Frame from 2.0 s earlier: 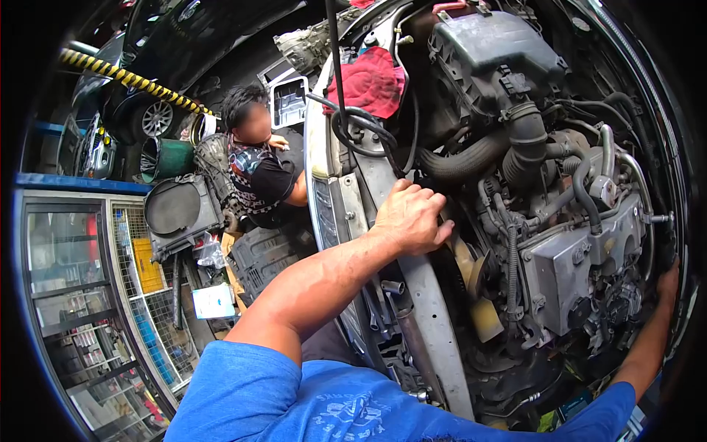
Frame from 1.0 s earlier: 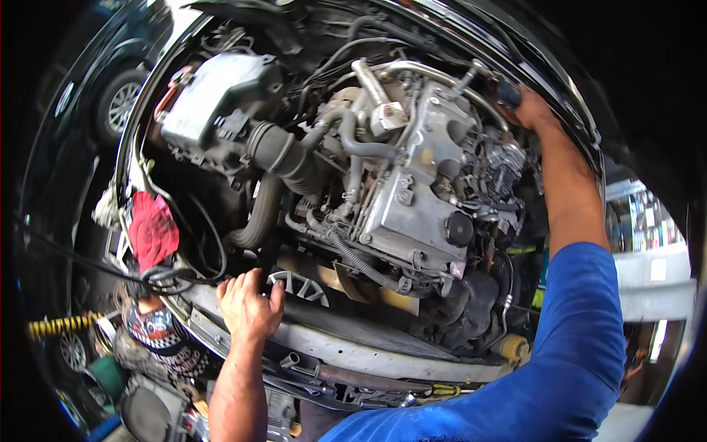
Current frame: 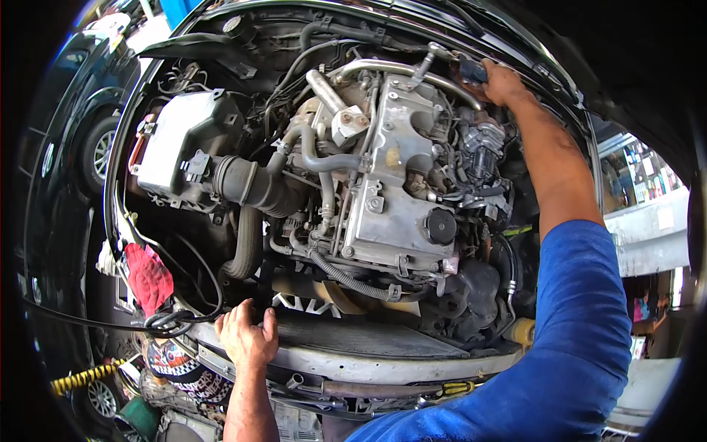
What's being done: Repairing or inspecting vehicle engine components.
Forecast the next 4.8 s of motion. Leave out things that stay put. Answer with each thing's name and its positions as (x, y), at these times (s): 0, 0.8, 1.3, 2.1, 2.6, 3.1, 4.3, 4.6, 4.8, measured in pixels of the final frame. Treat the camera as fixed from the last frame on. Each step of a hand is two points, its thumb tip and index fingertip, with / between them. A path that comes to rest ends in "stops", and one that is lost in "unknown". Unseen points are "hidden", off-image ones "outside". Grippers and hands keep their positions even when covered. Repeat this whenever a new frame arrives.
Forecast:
ratchet wrench with blue rag-wrapped handle: (472, 70) (469, 69) (458, 57) (444, 59) (451, 62) (459, 69) (462, 65) stops
right hand: (487, 86)/(485, 68) (490, 96)/(495, 87) (481, 78)/(480, 64) (477, 94)/(472, 84) (480, 89)/(472, 88) (472, 80)/(478, 69) (482, 95)/(479, 76) (477, 76)/(477, 63) (479, 74)/(480, 64)

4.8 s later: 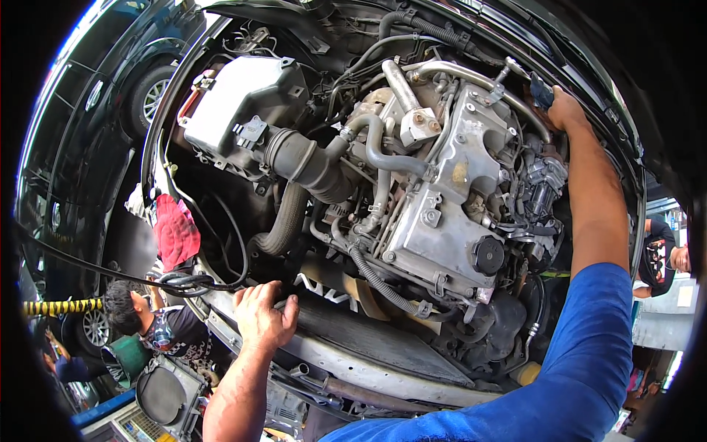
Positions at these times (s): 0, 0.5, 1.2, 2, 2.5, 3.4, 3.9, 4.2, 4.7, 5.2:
right hand: (553, 105)/(555, 94) (554, 117)/(561, 112) (552, 126)/(556, 111) (554, 145)/(551, 127) (550, 119)/(553, 107) (561, 119)/(565, 109) (556, 117)/(554, 101) (548, 102)/(552, 83) (555, 111)/(564, 108) (560, 122)/(567, 118)

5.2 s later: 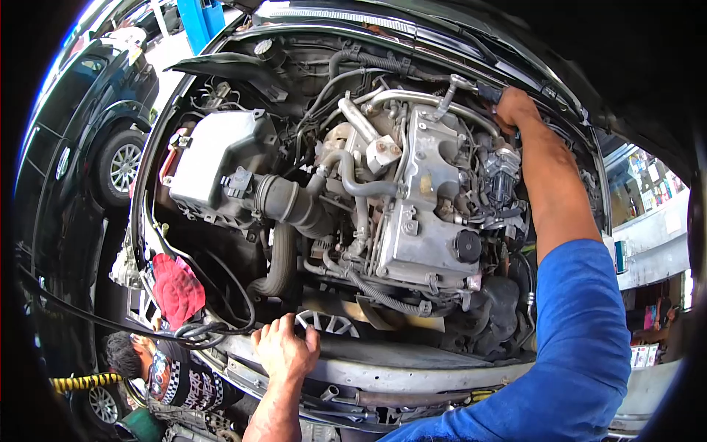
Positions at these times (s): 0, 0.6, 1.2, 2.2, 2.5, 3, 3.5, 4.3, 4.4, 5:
ratchet wrench with blue rag-wrapped handle: (488, 94) (480, 92) hidden (526, 416) (510, 431) (511, 440) (506, 441) (546, 207) (537, 193) (464, 114)
left hand: (309, 329)/(293, 319) (303, 329)/(287, 317) (279, 315)/(266, 304) (359, 295)/(343, 280) (366, 295)/(350, 280) (372, 293)/(356, 276) (343, 287)/(325, 272) (314, 329)/(296, 316) (315, 329)/(296, 319) (312, 334)/(295, 327)
right hand: (502, 115)/(507, 110) (488, 111)/(498, 110) (476, 104)/(474, 99) (511, 423)/(523, 412) (491, 441)/(505, 429) outside/(506, 436) outside/(498, 441) (546, 245)/(550, 225) (540, 224)/(543, 205) (487, 136)/(481, 121)

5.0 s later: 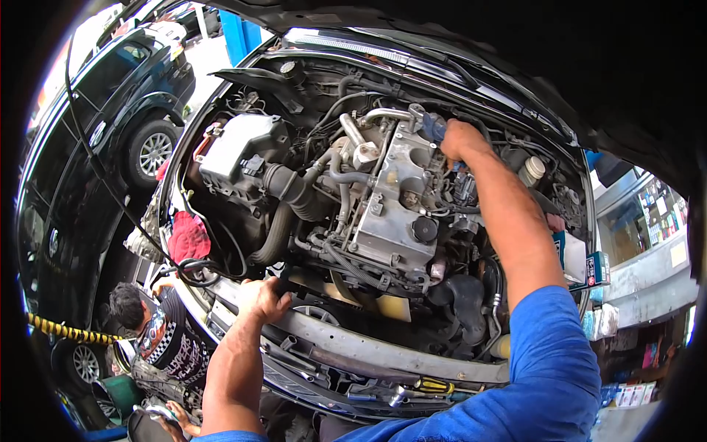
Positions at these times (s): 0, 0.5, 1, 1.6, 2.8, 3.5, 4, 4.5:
ratchet wrench with blue rag-wrapped handle: (434, 127) (445, 128) (450, 120) (449, 128) (465, 123) (452, 121) (452, 121) (463, 112)
right hand: (452, 145)/(450, 134) (458, 152)/(459, 130) (465, 131)/(459, 114) (461, 144)/(462, 129) (470, 134)/(465, 130) (468, 127)/(462, 120) (468, 123)/(461, 114) (473, 120)/(462, 104)

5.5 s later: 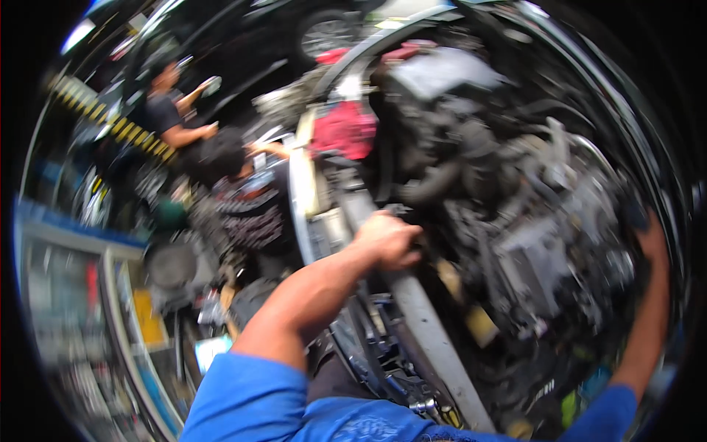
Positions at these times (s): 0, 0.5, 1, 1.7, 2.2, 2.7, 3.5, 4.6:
ratchet wrench with blue rag-wrapped handle: (634, 212) (635, 212) (635, 211) (628, 197) (632, 194) (613, 197) (619, 173) (617, 163)
right hand: (637, 227)/(642, 204) (632, 228)/(642, 226) (635, 233)/(643, 226) (627, 216)/(635, 213) (638, 212)/(641, 193) (609, 214)/(610, 213) (624, 187)/(627, 156) (624, 170)/(623, 155)

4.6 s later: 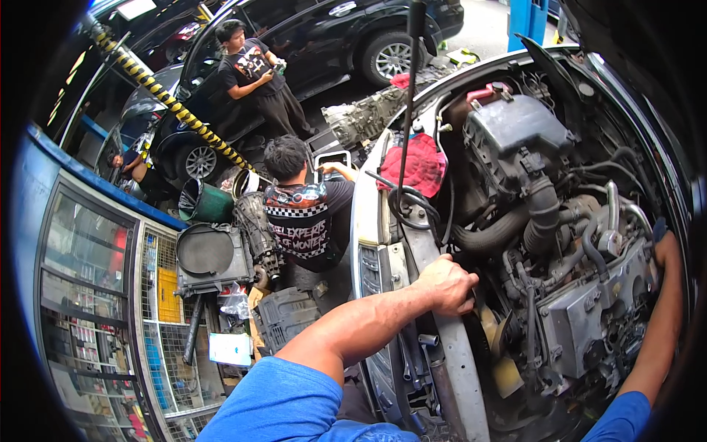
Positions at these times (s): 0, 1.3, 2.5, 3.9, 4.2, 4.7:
ratchet wrench with blue rag-wrapped handle: (659, 230) (657, 234) (664, 276) (664, 275) (666, 272) (670, 279)
right hand: (664, 238)/(665, 222) (663, 254)/(667, 228) (668, 297)/(674, 271) (664, 295)/(675, 272) (662, 293)/(674, 283) (665, 291)/(673, 294)

